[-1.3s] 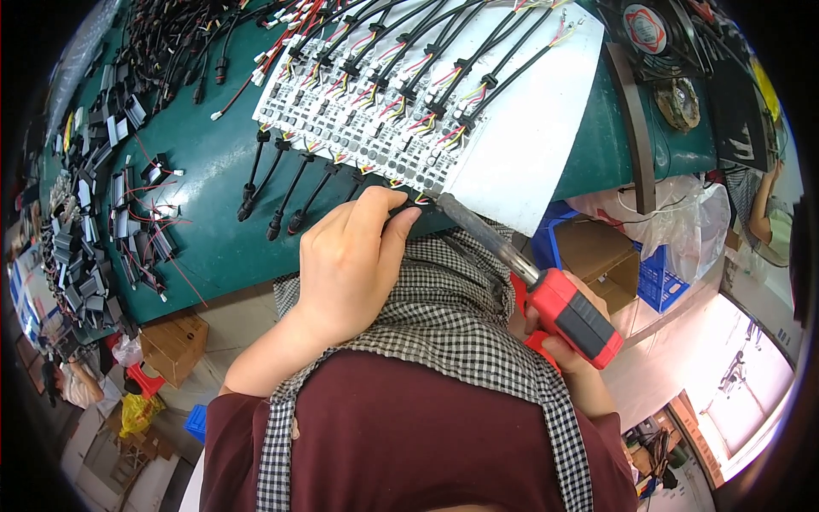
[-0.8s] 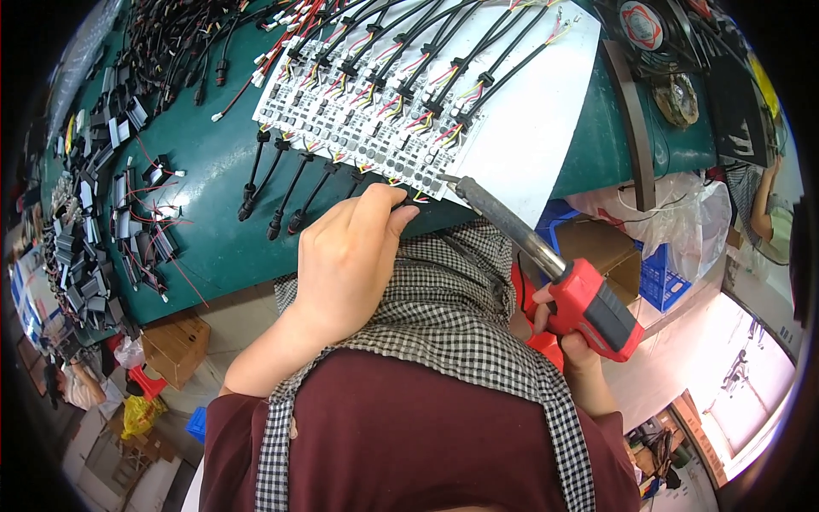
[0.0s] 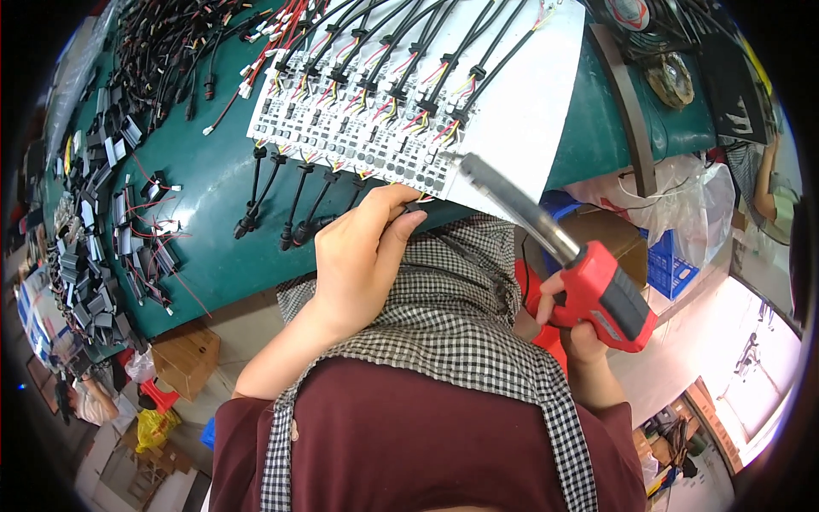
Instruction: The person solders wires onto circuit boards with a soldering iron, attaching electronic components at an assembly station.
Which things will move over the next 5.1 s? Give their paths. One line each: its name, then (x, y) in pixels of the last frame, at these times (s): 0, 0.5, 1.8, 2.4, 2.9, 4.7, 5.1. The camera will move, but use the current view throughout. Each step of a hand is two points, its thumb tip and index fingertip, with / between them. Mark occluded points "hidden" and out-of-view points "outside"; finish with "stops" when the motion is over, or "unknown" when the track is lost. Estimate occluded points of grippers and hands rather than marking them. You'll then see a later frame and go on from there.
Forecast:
red soldering gun: (596, 292) (544, 132) (560, 317) (581, 182) (523, 134) (567, 311) (589, 311)
left hand: (417, 220)/(413, 199) (414, 208)/(412, 193) (395, 229)/(413, 196) (407, 217)/(410, 201) (421, 204)/(424, 196) stops
right hand: (584, 331)/(550, 265) (561, 166)/(485, 120) (517, 355)/(542, 279) (597, 221)/(522, 157) (549, 153)/(479, 113) (529, 350)/(540, 276) (572, 353)/(537, 294)

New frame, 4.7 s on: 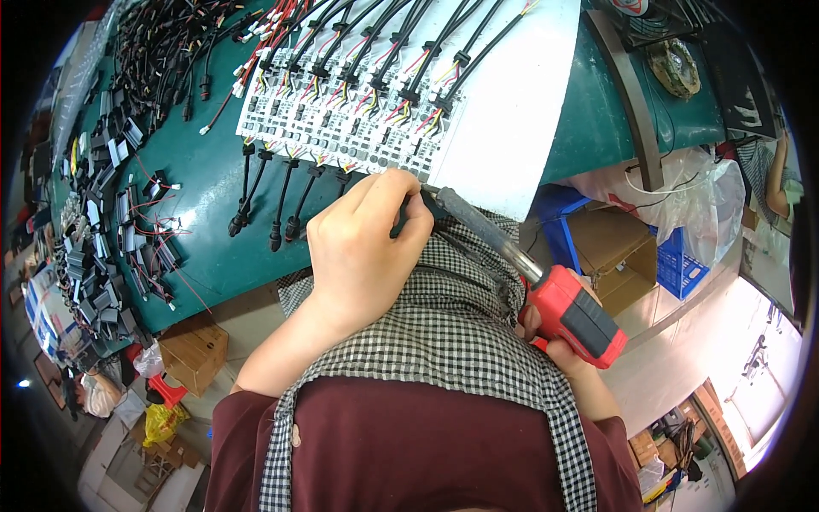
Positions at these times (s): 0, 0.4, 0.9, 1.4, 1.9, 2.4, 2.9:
red soldering gun: (569, 311) (592, 312) (654, 275) (655, 256) (621, 258) (529, 234) (504, 232)
small black component with red wires and white plug: (152, 188) (152, 188) (152, 188) (162, 182) (175, 175) (298, 187) (300, 186)
left hand: (410, 201)/(408, 197) (413, 198)/(410, 196) (461, 217)/(454, 203) (159, 130)/(155, 146) (145, 157)/(154, 152) (294, 174)/(291, 184) (296, 171)/(290, 179)
right hand: (528, 351)/(542, 274) (571, 356)/(539, 293) (649, 308)/(613, 255) (647, 284)/(616, 228) (606, 315)/(574, 224) (501, 302)/(478, 219) (470, 294)/(467, 206)

